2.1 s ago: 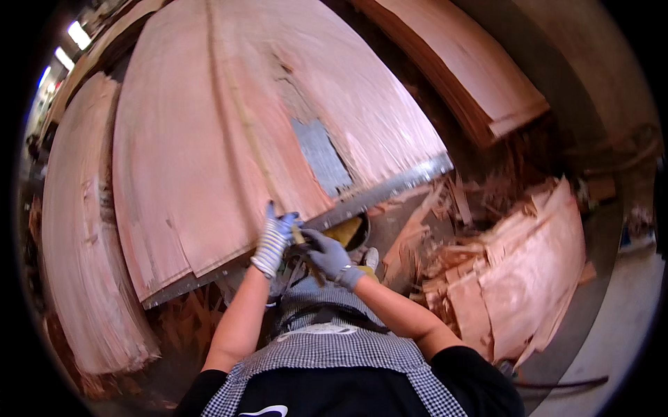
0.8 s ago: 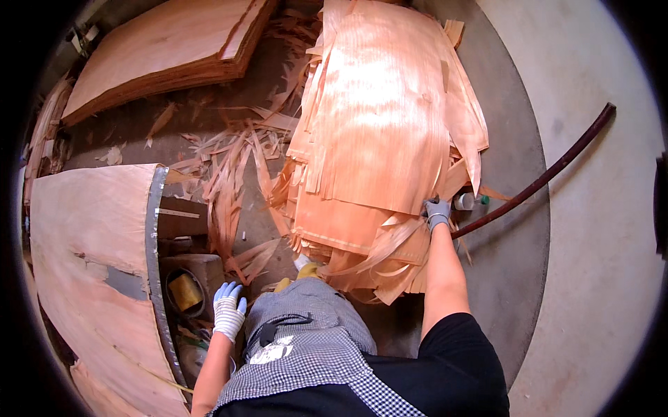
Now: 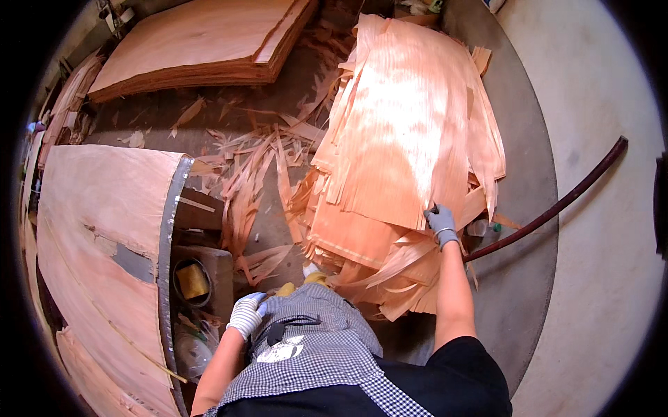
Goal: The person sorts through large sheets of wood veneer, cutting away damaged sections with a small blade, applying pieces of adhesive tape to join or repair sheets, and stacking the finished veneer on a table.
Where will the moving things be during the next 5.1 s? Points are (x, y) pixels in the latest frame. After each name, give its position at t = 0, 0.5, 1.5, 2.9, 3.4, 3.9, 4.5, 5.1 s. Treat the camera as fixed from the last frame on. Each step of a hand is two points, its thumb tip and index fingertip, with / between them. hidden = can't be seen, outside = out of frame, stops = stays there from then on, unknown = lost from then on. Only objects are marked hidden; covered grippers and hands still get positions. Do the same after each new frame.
black utility knife: (433, 208) (342, 268) (106, 266) (172, 231) (180, 224) (164, 214) (150, 255) (125, 251)
small veneer patch sheet: (397, 125) (388, 143) (99, 291) (125, 271) (131, 269) (129, 269) (118, 249) (118, 249)
left hand: (265, 306)/(264, 296) (338, 246)/(334, 230) (93, 325)/(95, 308) (124, 304)/(114, 306) (128, 301)/(117, 302) (117, 302)/(103, 302) (92, 225)/(89, 220) (80, 227)/(74, 221)
right hand: (425, 211)/(429, 213) (335, 278)/(335, 274) (101, 277)/(100, 281) (159, 246)/(166, 238) (165, 239)/(173, 234) (147, 227)/(148, 218) (136, 263)/(141, 260) (87, 226)/(88, 222)

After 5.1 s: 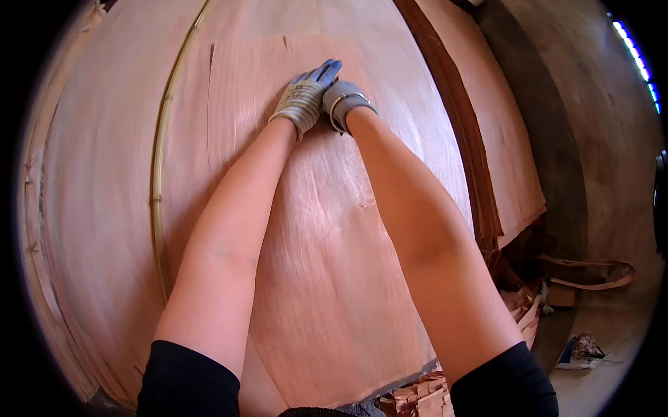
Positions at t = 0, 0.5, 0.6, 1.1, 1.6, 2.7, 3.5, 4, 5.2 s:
black utility knife: (342, 264) (313, 195) (327, 187) (344, 374) (457, 265) (384, 176) (411, 388) (382, 361) (382, 361)
narrow veneer offcut: hidden hidden hidden hidden hidden hidden (386, 301) (382, 280) (409, 222)
left hand: (328, 84)/(337, 60) (329, 85)/(331, 66) (367, 124)/(372, 100) (370, 185)/(372, 159) (355, 103)/(357, 82) (367, 126)/(366, 105) (383, 188)/(389, 160) (387, 183)/(387, 152) (259, 250)/(239, 222)
right hand: (324, 98)/(328, 93) (316, 207)/(320, 209) (331, 201)/(333, 201) (348, 386)/(354, 382) (451, 271)/(455, 265) (389, 188)/(392, 190) (394, 404)/(399, 395) (403, 360)/(416, 352) (494, 354)/(487, 338)

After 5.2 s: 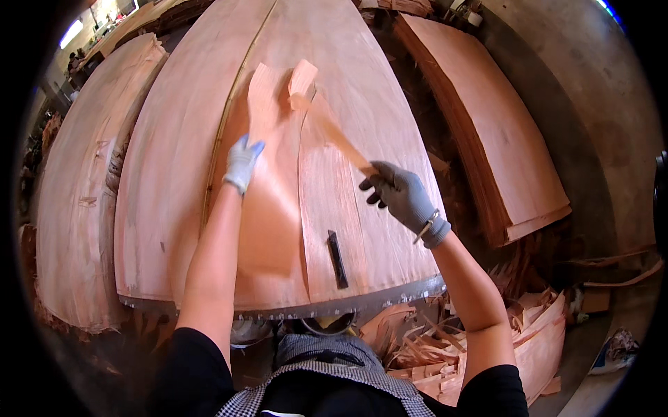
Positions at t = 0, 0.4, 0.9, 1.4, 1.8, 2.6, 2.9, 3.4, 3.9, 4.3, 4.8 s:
wide veneer offcut: (270, 177) (440, 182) outside outside outside hidden hidden hidden hidden hidden hidden
narrow veneer offcut: (332, 131) (466, 170) hidden hidden hidden hidden hidden hidden hidden hidden hidden
white adhesive tape strip: hidden hidden hidden hidden hidden hidden (465, 206) (369, 123) (331, 106) (317, 95) (322, 99)
left hand: (261, 144)/(256, 137) (369, 335)/(382, 312) (257, 360)/(257, 351) (281, 368)/(283, 358) (306, 343)/(308, 334) (358, 296)/(358, 285) (319, 168)/(314, 154) (313, 111)/(300, 97) (318, 108)/(315, 98) (331, 109)/(331, 104) (345, 207)/(335, 188)
right hand: (371, 178)/(365, 168) (474, 268)/(473, 259) outside (432, 333)/(436, 326) (436, 287)/(433, 289) (439, 306)/(437, 304) (449, 184)/(446, 180) (339, 97)/(342, 101) (332, 103)/(341, 105) (358, 89)/(358, 90) (418, 177)/(418, 180)

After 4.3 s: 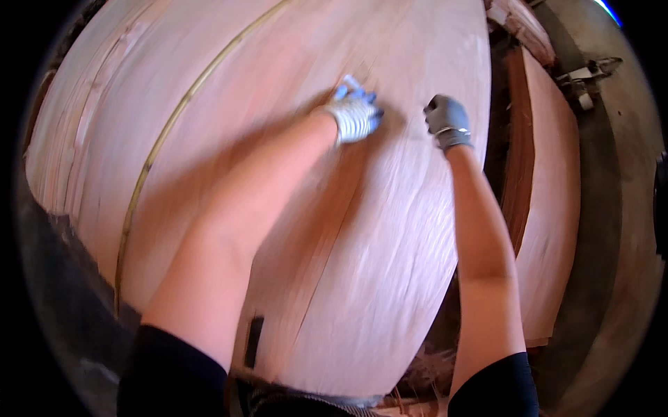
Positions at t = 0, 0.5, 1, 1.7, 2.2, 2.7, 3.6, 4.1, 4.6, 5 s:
short white tape piece: hidden (423, 299) (323, 275) (328, 265) (304, 276) (240, 251) stops
left hand: (362, 119)/(368, 110) (295, 284)/(292, 257) (314, 287)/(298, 250) (319, 287)/(319, 257) (194, 231)/(187, 217) (232, 260)/(243, 240) (268, 365)/(277, 355) (238, 359)/(238, 345) (212, 351)/(210, 332) (135, 304)/(122, 285)
right hand: (420, 109)/(419, 109) (419, 286)/(418, 285) (327, 263)/(327, 265) (331, 264)/(338, 259) (324, 261)/(327, 258) (255, 244)/(261, 250) (293, 360)/(293, 357) (298, 353)/(300, 349) (230, 323)/(241, 324) (272, 332)/(291, 329)

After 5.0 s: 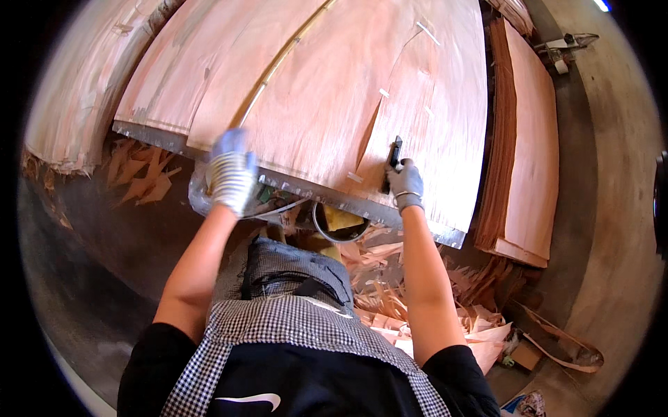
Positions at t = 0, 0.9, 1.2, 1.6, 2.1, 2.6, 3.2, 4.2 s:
long bamboo stick: (269, 73) (338, 67) (216, 190) (166, 181) (350, 224) (461, 234) (549, 274) hidden
black utility knife: (394, 158) (363, 254) (329, 290) (323, 298) (355, 281) (470, 253) (540, 276) (572, 274)
large veneer sheet with damaged section: (360, 63) (360, 63) (351, 19) (368, 26) (382, 31) (436, 66) (524, 148) (555, 191)
left hand: (255, 155)/(246, 133) (280, 162)/(282, 151) (203, 99)/(203, 86) (254, 128)/(250, 129) (209, 104)/(218, 104) (306, 151)/(307, 153) (479, 214)/(472, 215) (519, 236)/(506, 246)
right hand: (390, 169)/(404, 165) (344, 257)/(347, 257) (326, 291)/(329, 278) (322, 300)/(325, 287) (342, 278)/(342, 279) (445, 251)/(435, 253) (527, 273)/(524, 276) (564, 272)/(562, 273)

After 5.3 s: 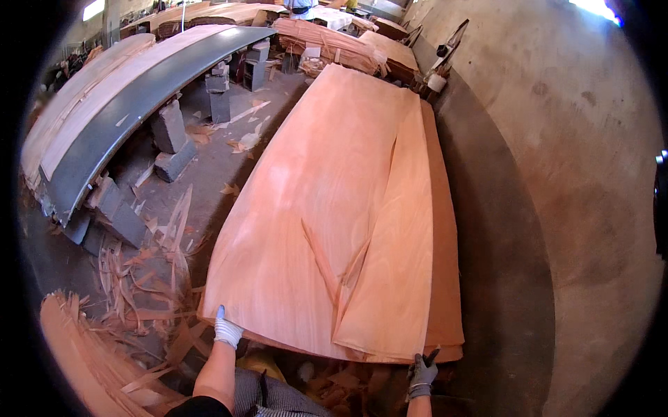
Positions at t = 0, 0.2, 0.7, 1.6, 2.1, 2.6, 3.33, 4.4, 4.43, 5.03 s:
long bamboo stick: hidden hidden hidden hidden hidden hidden (384, 364) (439, 280) (439, 280) (453, 247)
black utility knife: (431, 357) (421, 357) (416, 371) (429, 343) (431, 348) (427, 349) hidden hidden hidden hidden
large veneer sheet with damaged section: (334, 208) (331, 211) (332, 220) (317, 240) (309, 262) (311, 275) (351, 241) (388, 245) stops
thin pointed veneer scrap: (322, 263) (322, 263) (322, 263) (322, 263) (322, 263) (322, 263) (322, 263) (392, 273) (405, 279) (413, 351)
left hand: (223, 306)/(236, 303) (220, 311)/(232, 310) (197, 306)/(206, 304) (213, 298)/(216, 304) (215, 304)/(217, 308) (210, 302)/(210, 308) (312, 329)/(311, 321) (368, 327)/(364, 322) (375, 336)/(374, 332) (340, 388)/(340, 386)
right hand: (418, 356)/(420, 357) (411, 356)/(412, 357) (408, 367)/(413, 365) (421, 341)/(419, 344) (426, 344)/(431, 342) (421, 351)/(422, 350) (381, 383)/(385, 382) (424, 381)/(426, 384) (425, 381)/(427, 384) (440, 375)/(444, 376)

